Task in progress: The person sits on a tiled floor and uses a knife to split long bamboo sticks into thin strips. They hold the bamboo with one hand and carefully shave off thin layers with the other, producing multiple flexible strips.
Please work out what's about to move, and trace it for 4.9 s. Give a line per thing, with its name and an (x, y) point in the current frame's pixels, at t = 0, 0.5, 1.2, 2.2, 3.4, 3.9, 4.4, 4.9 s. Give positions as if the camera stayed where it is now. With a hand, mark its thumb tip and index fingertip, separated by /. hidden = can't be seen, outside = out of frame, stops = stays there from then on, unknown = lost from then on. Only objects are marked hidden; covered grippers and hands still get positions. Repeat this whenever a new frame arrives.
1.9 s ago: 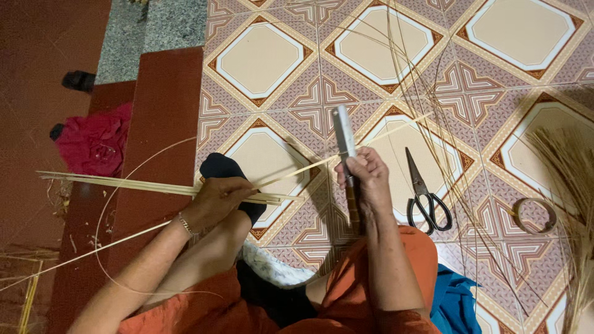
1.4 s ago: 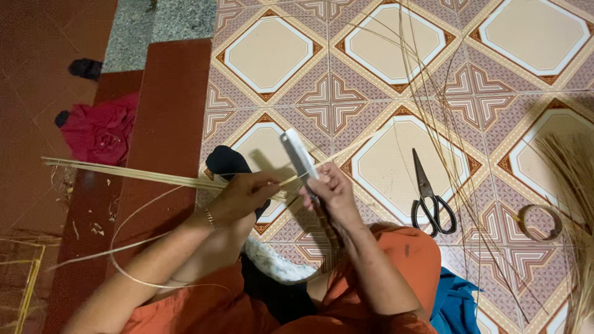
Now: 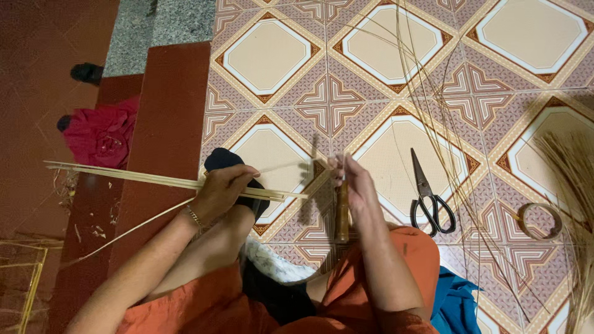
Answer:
wooden-handled knife: (343, 186) (329, 192) (350, 178) (393, 161) (375, 171) (415, 168) (437, 170) (440, 168)
long thin bamboo strip: (209, 192) (212, 191) (192, 169) (189, 150) (213, 191) (236, 179) (242, 175) (249, 164)
left hand: (251, 175)/(257, 175) (253, 170)/(254, 175) (249, 155)/(240, 161) (263, 153)/(259, 154) (290, 156)/(292, 152) (222, 123)/(236, 131) (265, 155)/(251, 166) (251, 152)/(256, 159)
right hand: (346, 154)/(338, 154) (330, 168)/(320, 168) (355, 153)/(345, 150) (377, 153)/(376, 158) (360, 158)/(356, 169) (403, 151)/(397, 161) (429, 151)/(423, 169) (434, 149)/(427, 163)

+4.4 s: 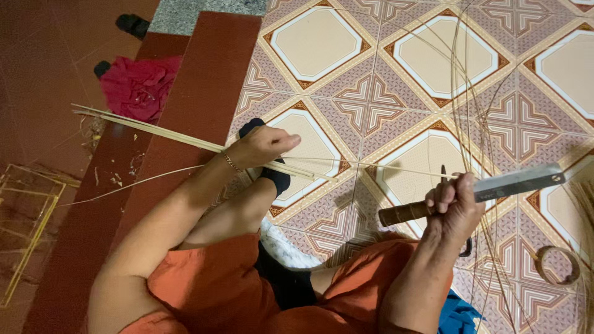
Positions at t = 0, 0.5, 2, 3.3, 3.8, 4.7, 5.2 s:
wooden-handled knife: (475, 194) (478, 192) (387, 185) (381, 212) (384, 214) (419, 265) (430, 297)
long thin bamboo strip: (274, 158) (283, 148) (274, 174) (226, 158) (230, 160) (244, 165) (251, 180)
left hand: (299, 142)/(282, 150) (287, 137)/(288, 145) (344, 174)/(345, 160) (359, 181)/(357, 182) (361, 185)/(358, 183) (402, 231)/(402, 227) (419, 257)/(412, 252)
right hand: (472, 173)/(460, 190) (477, 172)/(465, 185) (370, 168)/(368, 181) (404, 198)/(367, 178) (409, 202)/(370, 180) (448, 267)/(410, 222) (470, 299)/(428, 253)

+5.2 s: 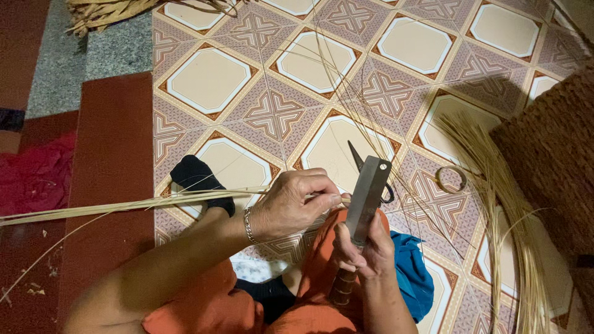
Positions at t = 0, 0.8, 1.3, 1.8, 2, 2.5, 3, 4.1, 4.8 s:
wooden-handled knife: (359, 227) (361, 233) (359, 232) (357, 232) (355, 232) (350, 230) (354, 230) (352, 226) (346, 219)
long thin bamboo strip: (186, 196) (188, 193) (188, 193) (187, 190) (187, 189) (189, 190) (188, 190) (190, 191) (200, 204)
left hand: (338, 198)/(333, 198) (341, 202)/(335, 208) (339, 202)/(335, 206) (337, 204)/(332, 208) (335, 207)/(330, 212) (332, 208)/(330, 211) (327, 204)/(325, 205) (325, 206)/(320, 208) (318, 203)/(317, 205)
right hand: (382, 215)/(345, 197) (384, 216)/(344, 199) (382, 217)/(344, 199) (377, 221)/(339, 202) (377, 224)/(341, 209) (371, 220)/(339, 210) (375, 215)/(334, 202) (372, 208)/(326, 202) (363, 204)/(328, 199)

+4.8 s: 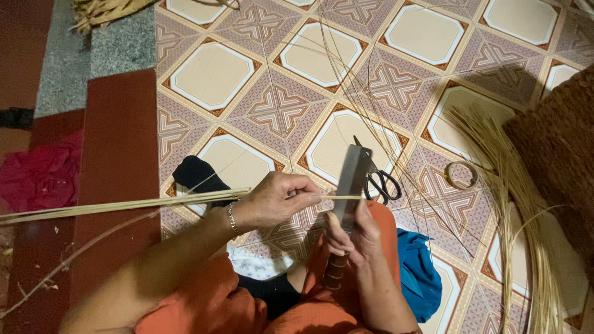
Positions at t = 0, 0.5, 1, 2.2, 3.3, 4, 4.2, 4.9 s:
wooden-handled knife: (347, 215) (338, 219) (329, 223) (344, 202) (311, 199) (307, 203) (306, 206) (361, 189)
long thin bamboo strip: (200, 200) (199, 199) (204, 206) (238, 192) (267, 185) (280, 180) (281, 182) (292, 159)
left hand: (319, 199)/(318, 201) (323, 204)/(320, 207) (341, 209)/(341, 190) (262, 141)/(262, 142) (264, 127)/(271, 127) (312, 180)/(312, 174) (314, 178)/(310, 178) (189, 104)/(194, 109)
right hand: (365, 200)/(330, 194) (358, 205)/(324, 198) (340, 203)/(324, 201) (355, 175)/(341, 182) (320, 172)/(304, 178) (313, 178)/(300, 186) (311, 182)/(300, 188) (373, 167)/(358, 170)

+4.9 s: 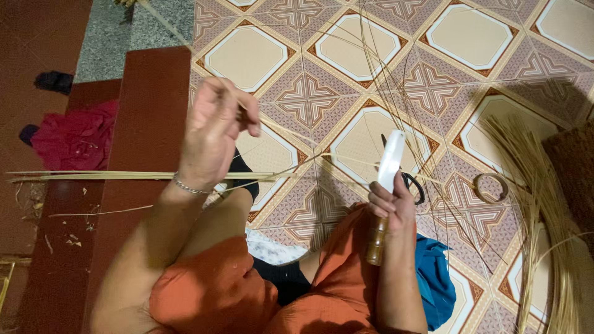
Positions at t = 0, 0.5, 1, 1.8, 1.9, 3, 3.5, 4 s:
wooden-handled knife: (385, 193) (407, 191) (322, 203) (322, 199) (326, 196) (404, 183) (319, 192) (308, 195)
long thin bamboo strip: (320, 156) (308, 168) (335, 175) (337, 168) (336, 167) (304, 150) (307, 163) (326, 164)
left hand: (230, 91)/(234, 97) (208, 84)/(220, 87) (311, 114)/(321, 118) (339, 164)/(330, 167) (337, 156)/(329, 163) (134, 78)/(159, 81) (240, 82)/(261, 90) (323, 161)/(320, 145)
right hand: (400, 172)/(384, 173) (431, 177)/(404, 165) (333, 177)/(316, 187) (330, 172)/(317, 185) (335, 170)/(318, 178) (425, 166)/(401, 162) (329, 167)/(309, 167) (312, 172)/(303, 183)

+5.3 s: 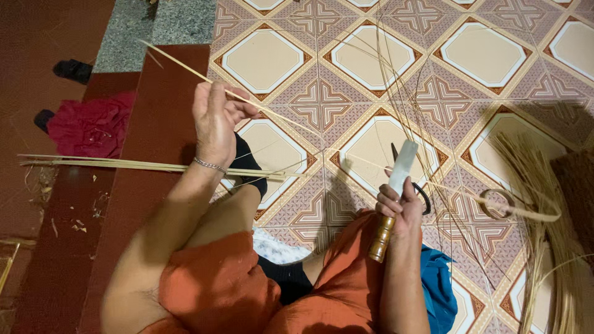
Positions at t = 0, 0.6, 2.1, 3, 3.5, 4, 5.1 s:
wooden-handled knife: (394, 195) (340, 199) (345, 195) hidden hidden (420, 221) (399, 185)
long thin bamboo strip: (343, 153) (389, 163) (435, 173) (524, 291) (535, 285) (488, 195) (478, 136)
left hand: (216, 80)/(225, 88) (271, 91)/(281, 96) (324, 170)/(316, 172) (338, 240)/(325, 237) (339, 249)/(329, 245) (349, 210)/(337, 209) (323, 178)/(320, 182)
right hand: (411, 176)/(389, 171) (351, 174)/(332, 171) (363, 173)/(331, 170) (405, 283)/(365, 244) (406, 299)/(373, 275) (443, 217)/(404, 203) (416, 167)/(393, 160)

